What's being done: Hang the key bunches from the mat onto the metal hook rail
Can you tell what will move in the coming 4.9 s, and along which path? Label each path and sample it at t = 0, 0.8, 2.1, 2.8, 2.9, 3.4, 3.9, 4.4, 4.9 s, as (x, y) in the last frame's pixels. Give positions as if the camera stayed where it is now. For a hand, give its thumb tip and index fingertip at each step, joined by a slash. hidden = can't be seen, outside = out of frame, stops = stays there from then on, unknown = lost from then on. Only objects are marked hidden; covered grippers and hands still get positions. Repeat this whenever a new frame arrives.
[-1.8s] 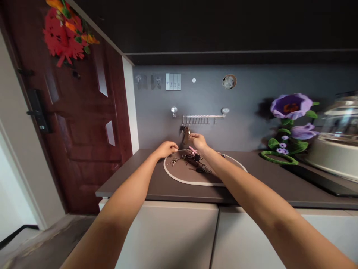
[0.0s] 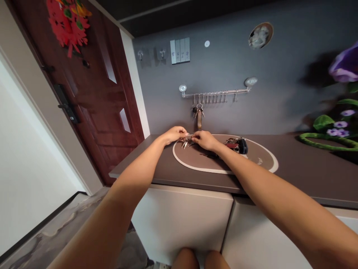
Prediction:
silver key bunch: (186, 142) (191, 136) (204, 117) (202, 108) (202, 108) (203, 111) stops
left hand: (189, 135)/(186, 135) (190, 128)/(188, 130) (193, 135)/(194, 134) (193, 135)/(194, 135) (193, 135)/(195, 136) (192, 135)/(194, 137) (191, 136)/(193, 137) (192, 139)/(195, 137) (194, 145)/(192, 142)
right hand: (193, 139)/(191, 140) (192, 132)/(191, 133) (208, 111)/(208, 113) (207, 102)/(206, 102) (206, 103)/(206, 102) (206, 109)/(206, 108) (208, 113)/(207, 110) (203, 132)/(200, 130) (201, 138)/(198, 138)

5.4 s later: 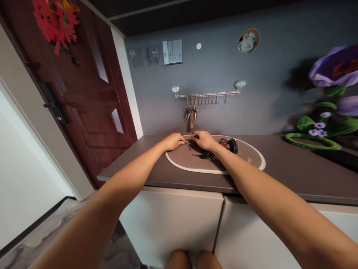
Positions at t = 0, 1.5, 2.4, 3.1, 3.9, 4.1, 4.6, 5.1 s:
small metal key bunch: (189, 143) (189, 133) (197, 130) (200, 111) stops
left hand: (184, 142)/(185, 145) (188, 133)/(188, 135) (189, 138)/(190, 139) (187, 138)/(190, 140) (188, 138)/(190, 140) (188, 139)/(190, 140) (187, 139)/(189, 139) (188, 142)/(191, 142)
right hand: (194, 138)/(191, 139) (192, 130)/(192, 132) (197, 124)/(199, 127) (203, 107)/(203, 107) (203, 104)/(203, 103) (202, 106)/(203, 105) (202, 111)/(202, 109) (202, 116)/(202, 113)

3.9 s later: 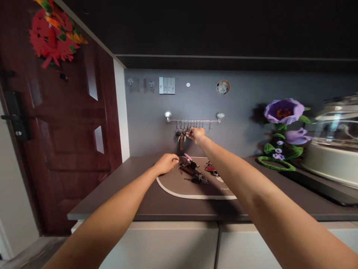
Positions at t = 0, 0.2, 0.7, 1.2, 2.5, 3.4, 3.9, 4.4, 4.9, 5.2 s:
black-headed key bunch: hidden hidden hidden hidden (182, 160) (185, 151) (184, 152) (184, 152) (190, 150) (192, 150)
left hand: (178, 161)/(180, 162) (178, 161)/(180, 162) (178, 161)/(179, 161) (178, 165)/(180, 164) (178, 161)/(177, 163) (183, 149)/(183, 150) (181, 147)/(182, 147) (177, 148)/(179, 148) (182, 154)/(184, 155) (182, 156)/(184, 160)
right hand: (191, 129)/(191, 128) (190, 130)/(191, 129) (191, 135)/(190, 133) (190, 139)/(190, 137) (188, 158)/(185, 157) (188, 152)/(187, 150) (190, 151)/(188, 152) (189, 151)/(188, 153) (192, 147)/(192, 149) (194, 147)/(194, 148)

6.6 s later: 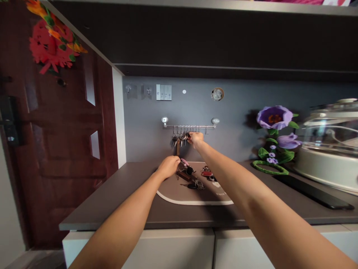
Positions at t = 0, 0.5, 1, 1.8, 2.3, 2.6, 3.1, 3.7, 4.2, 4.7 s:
key bunch with pink loop: (185, 162) (185, 162) (185, 162) (186, 162) (184, 161) (183, 163) (185, 162) (187, 160) (182, 155) (176, 151)
left hand: (179, 161)/(180, 165) (179, 161)/(179, 166) (178, 162)/(179, 166) (180, 163)/(181, 165) (180, 164)/(181, 165) (180, 164)/(181, 166) (180, 164)/(180, 168) (179, 163)/(180, 165) (179, 159)/(181, 159) (178, 154)/(178, 155)
right hand: (190, 134)/(189, 133) (190, 138)/(190, 137) (190, 140)/(191, 139) (188, 161)/(190, 161) (191, 167)/(188, 166) (191, 167)/(185, 166) (188, 165)/(188, 168) (191, 162)/(191, 162) (188, 155)/(186, 157) (183, 153)/(181, 153)

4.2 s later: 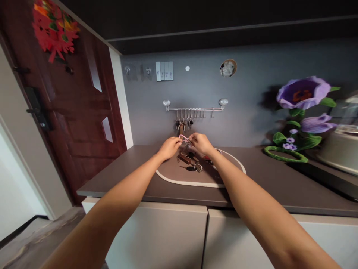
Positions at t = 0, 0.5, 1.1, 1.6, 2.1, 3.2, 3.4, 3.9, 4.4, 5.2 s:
key bunch with pink loop: (185, 139) (179, 135) (178, 138) (180, 139) (190, 137) (194, 128) (194, 129) (197, 129) stops
left hand: (181, 143)/(183, 143) (180, 138)/(180, 139) (175, 131)/(176, 133) (176, 132)/(177, 133) (178, 137)/(180, 137) (182, 142)/(184, 143) (182, 142)/(184, 143) (182, 142)/(184, 143) (184, 145)/(185, 145) (185, 149)/(187, 149)
right hand: (191, 139)/(189, 141) (185, 137)/(183, 137) (182, 137)/(180, 136) (183, 132)/(183, 137) (193, 128)/(193, 132) (198, 118)/(197, 120) (198, 120)/(197, 122) (197, 122)/(197, 124) (199, 130)/(199, 132) (196, 155)/(193, 154)

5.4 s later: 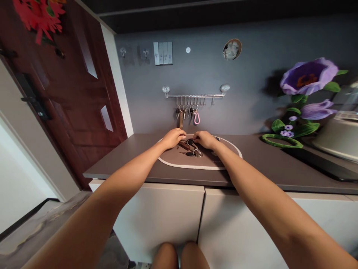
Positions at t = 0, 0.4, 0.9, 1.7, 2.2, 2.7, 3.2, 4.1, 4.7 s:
black key with brown leather strap: (187, 144) (188, 142) (187, 138) (186, 135) (186, 134) (183, 134) (186, 132) (201, 112) (200, 113)
left hand: (185, 136)/(187, 137) (184, 135)/(186, 135) (184, 129)/(187, 128) (186, 128)/(186, 129) (181, 123)/(184, 124) (181, 121)/(182, 123) (185, 124)/(186, 125) (187, 131)/(188, 133) (187, 131)/(188, 134)
right hand: (195, 141)/(193, 141) (195, 136)/(193, 136) (194, 125)/(194, 126) (192, 122)/(192, 122) (192, 123)/(193, 123) (188, 125)/(187, 123) (191, 123)/(192, 126) (202, 103)/(202, 105) (201, 105)/(201, 106)

